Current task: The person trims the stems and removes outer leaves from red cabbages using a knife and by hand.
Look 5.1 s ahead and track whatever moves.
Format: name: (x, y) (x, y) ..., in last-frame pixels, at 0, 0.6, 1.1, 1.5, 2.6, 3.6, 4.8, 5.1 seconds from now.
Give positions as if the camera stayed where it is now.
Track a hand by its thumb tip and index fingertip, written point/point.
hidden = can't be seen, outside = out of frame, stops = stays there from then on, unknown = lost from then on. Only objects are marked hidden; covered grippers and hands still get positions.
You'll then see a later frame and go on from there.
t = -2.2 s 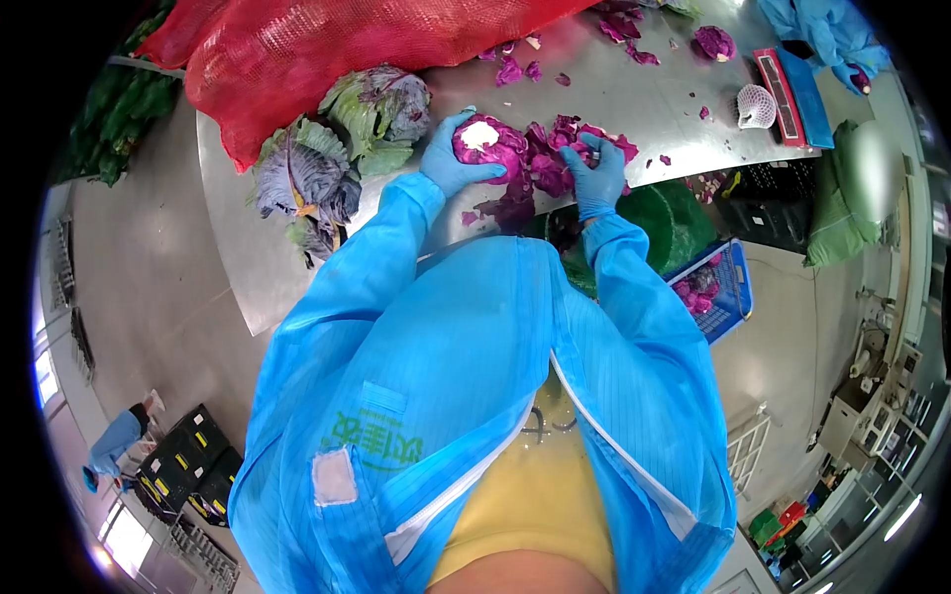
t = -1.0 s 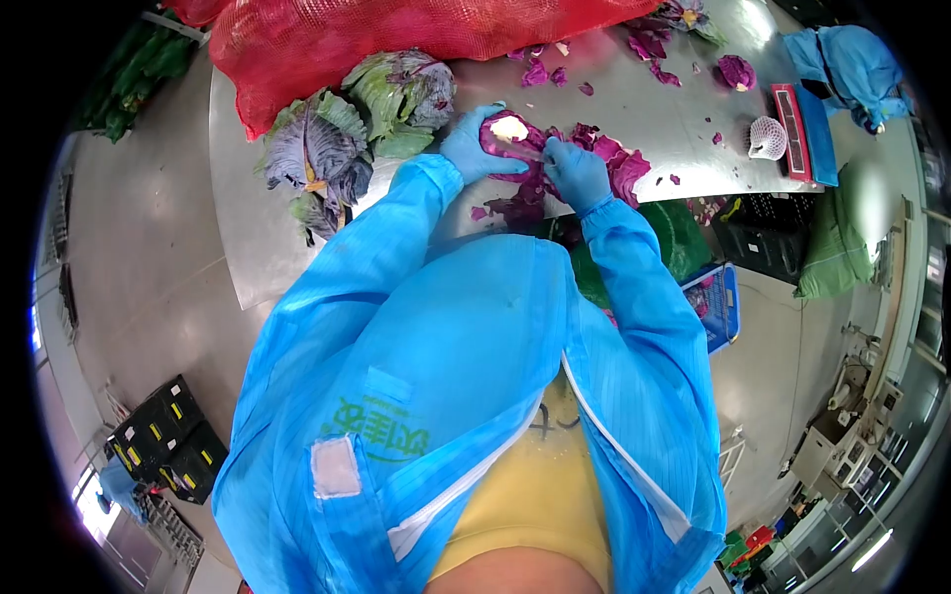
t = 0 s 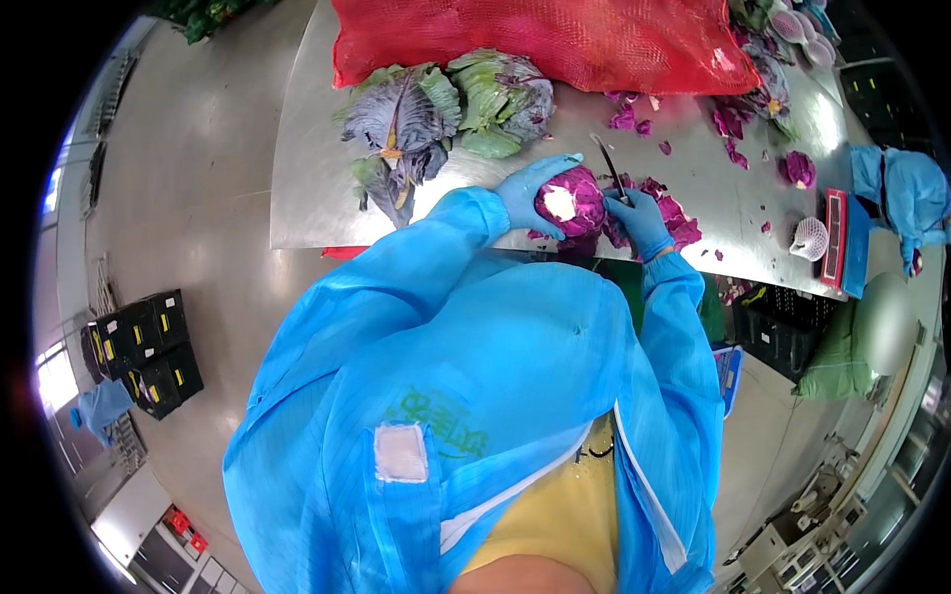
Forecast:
peeled red cabbage: (571, 202) (572, 201) (561, 193) (556, 195) (570, 210) (555, 202) (547, 209) (572, 223)
curved knife: (612, 169) (626, 181) (645, 231) (611, 174) (606, 194) (609, 196) (704, 251) (632, 225)
left hand: (558, 236)/(579, 163) (557, 235)/(579, 165) (552, 236)/(552, 155) (542, 229)/(548, 149) (558, 200)/(556, 182) (560, 211)/(545, 173) (529, 171)/(580, 195) (518, 197)/(569, 191)
right hand: (604, 201)/(603, 198) (613, 209)/(608, 201) (632, 231)/(643, 227) (594, 196)/(589, 197) (572, 237)/(610, 191) (582, 221)/(588, 202) (676, 248)/(702, 250) (625, 219)/(636, 195)

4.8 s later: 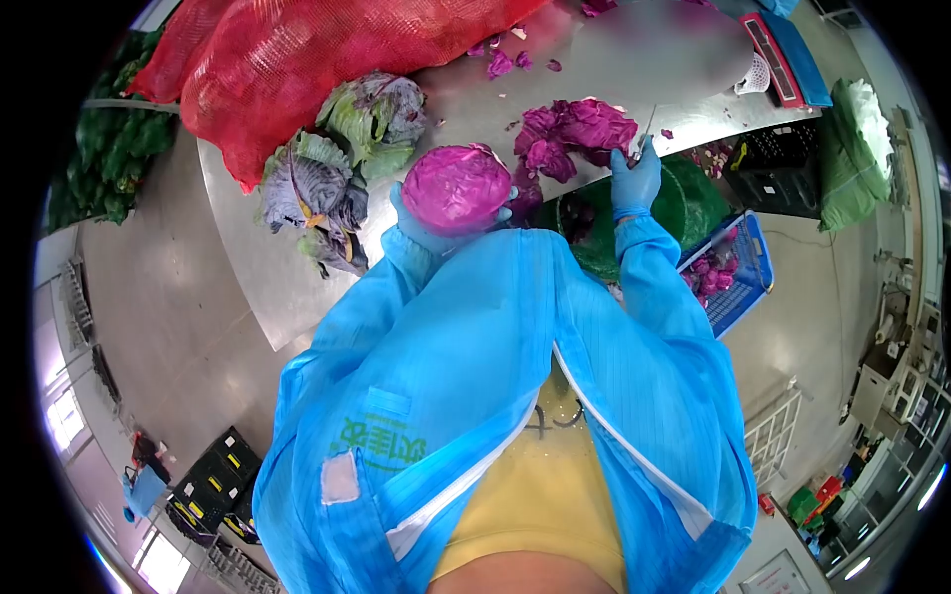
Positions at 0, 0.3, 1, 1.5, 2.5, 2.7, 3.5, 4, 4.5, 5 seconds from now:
peeled red cabbage: (456, 189) (486, 187) (485, 177) (480, 169) (478, 173) (476, 176) (476, 178) (474, 186) (479, 190) (460, 185)
curved knife: (645, 137) (542, 154) (585, 142) (462, 167) (517, 138) (496, 120) (537, 142) (483, 124) (506, 165) (560, 136)
left hand: (419, 166)/(481, 157) (420, 196)/(474, 159) (493, 215)/(483, 145) (492, 208)/(479, 139) (483, 213)/(472, 141) (480, 217)/(472, 142) (479, 217)/(475, 148) (482, 228)/(472, 144) (495, 221)/(455, 157) (411, 176)/(460, 154)
right hand: (616, 149)/(642, 138) (530, 153)/(530, 125) (563, 146)/(588, 124) (481, 193)/(480, 169) (505, 160)/(526, 132) (492, 167)/(496, 146) (518, 140)/(528, 135) (476, 173)/(492, 148) (493, 160)/(497, 153) (536, 162)/(550, 138)

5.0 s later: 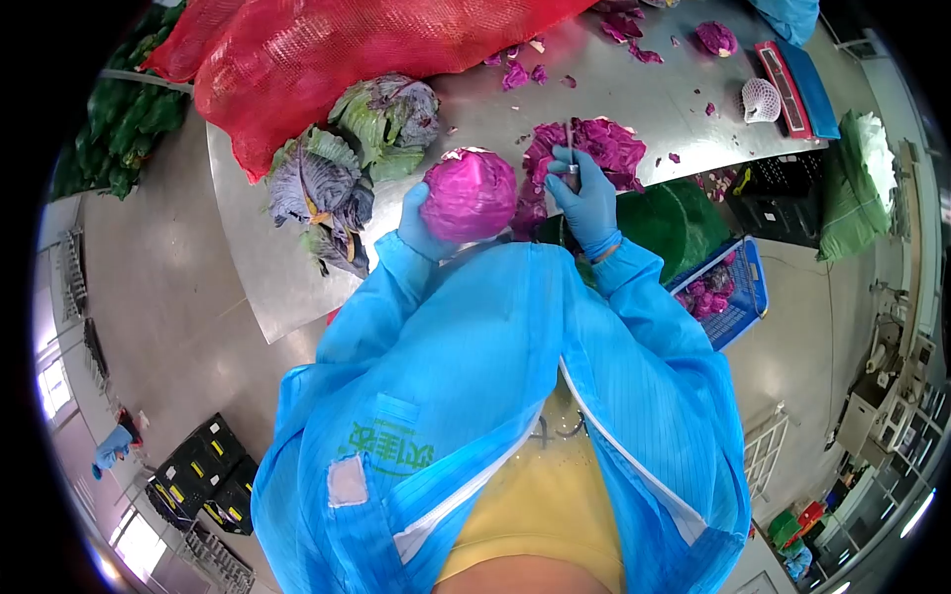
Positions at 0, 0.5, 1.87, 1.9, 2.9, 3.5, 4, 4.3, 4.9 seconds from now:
peeled red cabbage: (468, 196) (493, 209) (486, 192) (486, 193) (482, 212) (489, 197) (500, 198) (500, 197) (507, 214)
curved knife: (571, 154) (506, 133) (544, 114) (541, 109) (542, 121) (527, 164) (505, 190) (507, 189) (622, 189)
left hand: (421, 184)/(471, 165) (447, 173)/(494, 172) (451, 166)/(511, 166) (450, 166)/(509, 167) (434, 171)/(506, 171) (485, 230)/(487, 152) (505, 235)/(494, 150) (506, 238)/(491, 152) (516, 256)/(508, 172)
right hand: (545, 179)/(561, 155) (509, 175)/(511, 156) (523, 150)/(517, 144) (524, 149)/(522, 144) (522, 176)/(518, 163) (544, 197)/(563, 182) (530, 213)/(553, 206) (531, 213)/(553, 205) (633, 208)/(645, 219)

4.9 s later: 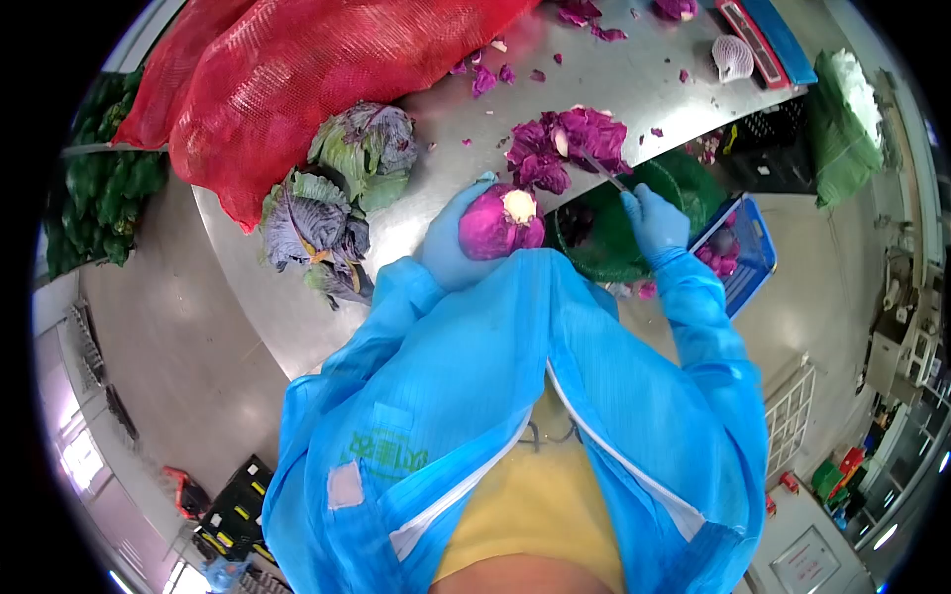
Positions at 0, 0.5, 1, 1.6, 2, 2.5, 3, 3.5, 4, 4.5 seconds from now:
peeled red cabbage: (499, 223) (557, 183) (640, 178) (653, 78) (649, 31) stops
curved knife: (609, 175) (648, 204) (659, 159) (699, 193) (711, 208) (694, 192) (669, 212) (600, 161) (598, 189) (552, 157)
red cabbage with greenish outer leaves: (364, 150) (364, 150) (364, 150) (364, 150) (364, 150) (364, 150) (364, 150) (363, 157) (386, 146) (512, 168)
pile of purple cabbage leaves: (566, 146) (566, 146) (566, 146) (566, 146) (566, 146) (579, 147) (637, 167) (565, 208) hidden hidden
left hand: (514, 264)/(492, 182) (562, 224)/(558, 138) (653, 209)/(667, 140) (675, 59)/(652, 66) (648, 9)/(633, 21) (571, 180)/(576, 116) (631, 217)/(646, 173) (339, 159)/(308, 151) (405, 148)/(334, 129) (528, 169)/(488, 136)
right hand: (624, 192)/(637, 201) (637, 231)/(644, 232) (670, 193)/(684, 182) (687, 206)/(688, 204) (697, 220)/(696, 219) (679, 210)/(678, 207) (661, 207)/(660, 202) (582, 199)/(583, 184) (584, 184)/(585, 173) (541, 176)/(559, 136)

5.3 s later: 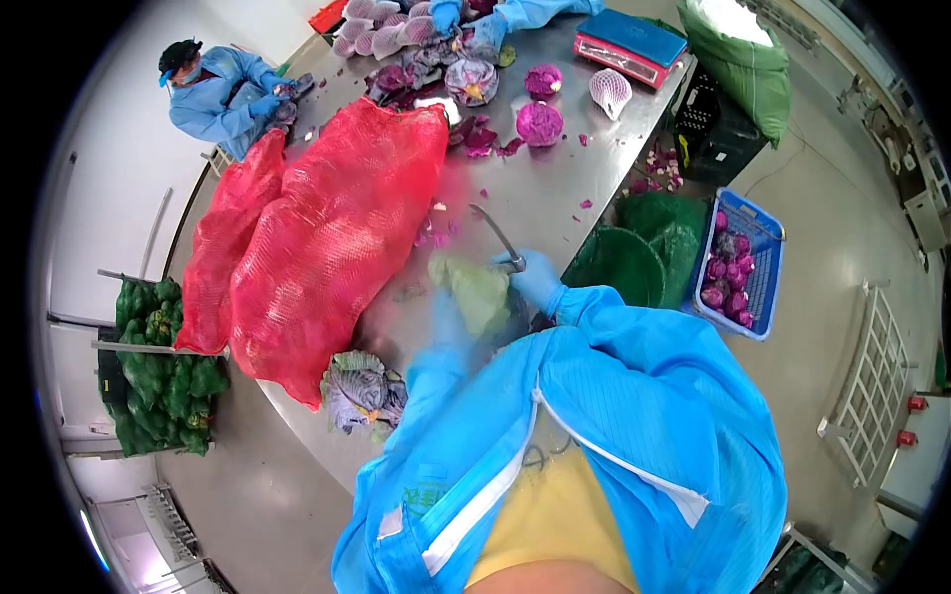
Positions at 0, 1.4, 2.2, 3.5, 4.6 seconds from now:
curved knife: (501, 238) hidden (567, 267) (519, 281) hidden
red cabbage with greenish outer leaves: (478, 300) (484, 294) (487, 291) (497, 290) (495, 298)
left hand: (488, 298)/(476, 277) (485, 299)/(452, 277) (506, 312)/(465, 272) (509, 309)/(472, 272) (508, 318)/(472, 268)
right hand: (503, 272)/(497, 262) (508, 292)/(485, 274) (557, 272)/(563, 265) (534, 305)/(541, 300) (540, 310)/(538, 287)

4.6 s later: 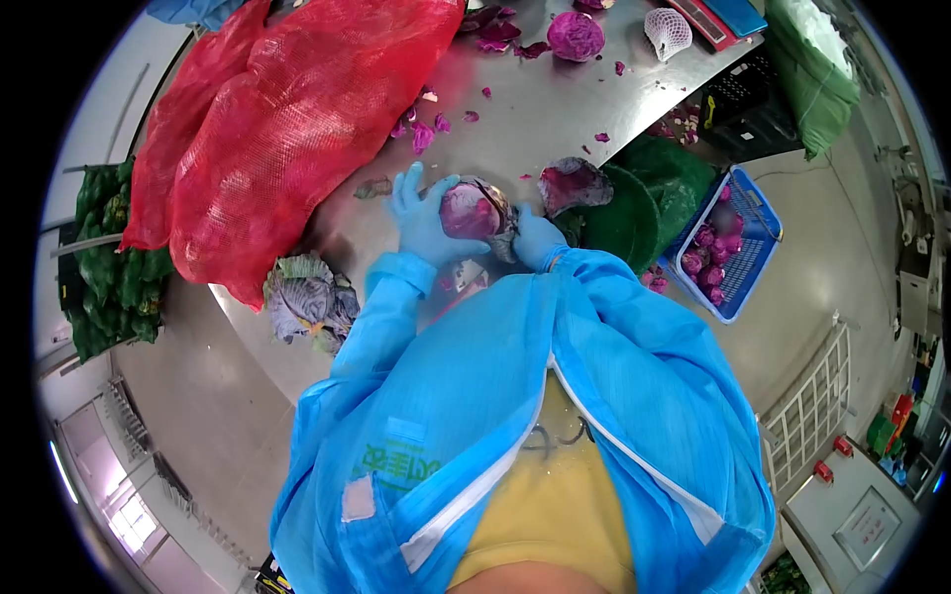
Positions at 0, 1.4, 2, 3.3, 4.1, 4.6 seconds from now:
curved knife: hidden (632, 254) (499, 195) (502, 184) (468, 202) (485, 188)
left hand: (483, 246)/(454, 180) (502, 233)/(445, 179) (507, 234)/(448, 183) (486, 254)/(435, 189) (495, 234)/(437, 199) (512, 226)/(456, 184)
right hand: (518, 238)/(522, 212) (653, 277)/(656, 264) (494, 209)/(509, 179) (482, 190)/(493, 159) (492, 216)/(488, 184) (507, 205)/(508, 177)

